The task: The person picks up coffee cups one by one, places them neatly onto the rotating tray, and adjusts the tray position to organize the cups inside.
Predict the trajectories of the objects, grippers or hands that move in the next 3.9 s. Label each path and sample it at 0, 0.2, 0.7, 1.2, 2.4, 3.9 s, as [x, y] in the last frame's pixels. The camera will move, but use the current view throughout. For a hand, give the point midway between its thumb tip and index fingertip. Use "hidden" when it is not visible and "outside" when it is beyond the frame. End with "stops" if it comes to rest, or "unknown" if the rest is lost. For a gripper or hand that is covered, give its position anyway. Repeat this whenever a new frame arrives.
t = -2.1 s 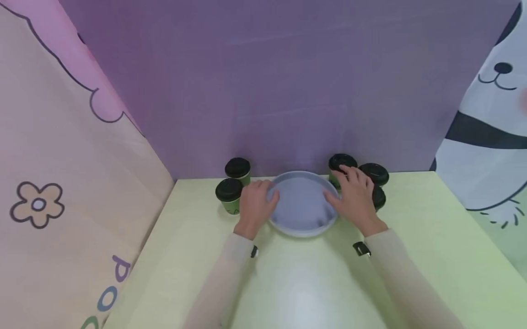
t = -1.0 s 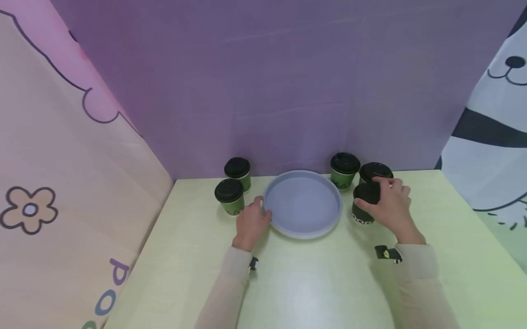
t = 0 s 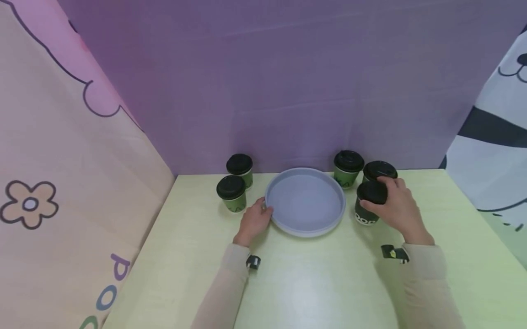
black lidded coffee cup: [371, 201] [370, 200] [366, 196] [362, 193] [322, 195] [299, 199]
right hand: [370, 189] [370, 188] [368, 185] [363, 185] [324, 188] [296, 195]

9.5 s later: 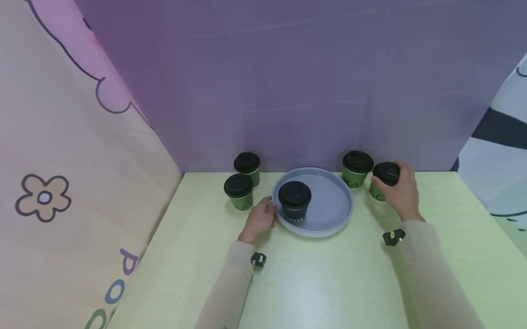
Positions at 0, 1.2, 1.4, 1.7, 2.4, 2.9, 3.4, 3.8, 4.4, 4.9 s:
green coffee cup with black lid: [385, 180] [387, 184] [388, 183] [389, 184] [387, 182] [383, 178] [369, 180] [359, 184] [349, 185] [345, 187]
right hand: [387, 168] [391, 172] [391, 173] [392, 174] [390, 172] [386, 167] [369, 170] [357, 174] [348, 177] [343, 179]

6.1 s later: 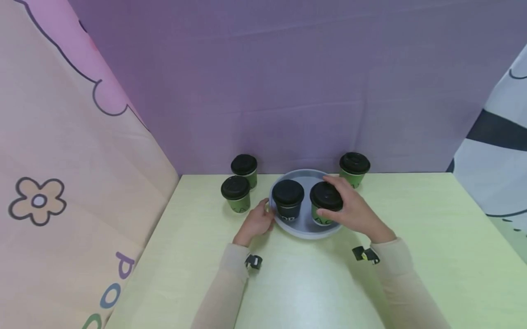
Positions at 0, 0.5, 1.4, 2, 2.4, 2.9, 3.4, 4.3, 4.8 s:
green coffee cup with black lid: [325, 203] [321, 206] [318, 208] [317, 208] [317, 208] [318, 208] [312, 208] stops
right hand: [321, 195] [317, 198] [314, 202] [313, 202] [313, 202] [314, 201] [330, 185] [345, 180] [351, 171]

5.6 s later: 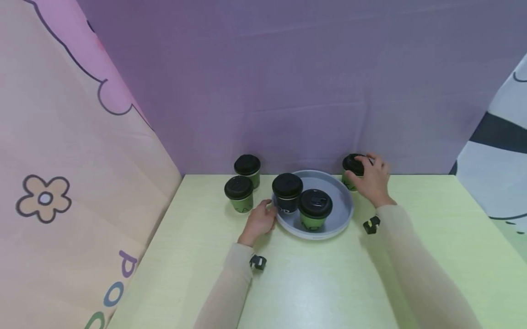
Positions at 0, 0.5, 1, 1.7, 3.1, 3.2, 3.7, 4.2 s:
green coffee cup with black lid: [356, 171] [355, 171] [355, 172] [355, 171] [371, 174] [371, 174] [373, 172] [364, 176]
right hand: [353, 165] [352, 164] [353, 164] [352, 162] [376, 167] [376, 167] [378, 166] [370, 170]

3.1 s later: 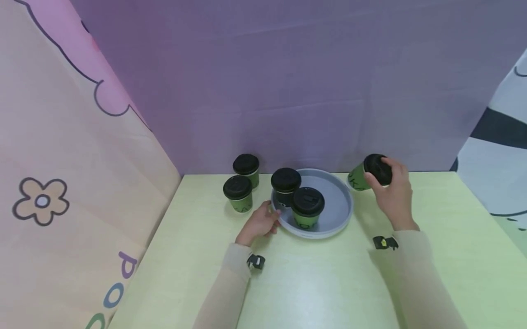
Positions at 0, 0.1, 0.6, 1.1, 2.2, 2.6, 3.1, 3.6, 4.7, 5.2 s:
green coffee cup with black lid: [370, 173] [370, 173] [371, 171] [362, 175] [340, 196] [336, 201] [335, 204] [332, 206] [328, 209] [328, 209]
right hand: [375, 165] [376, 165] [377, 164] [369, 168] [340, 191] [334, 197] [332, 199] [329, 202] [324, 206] [325, 208]

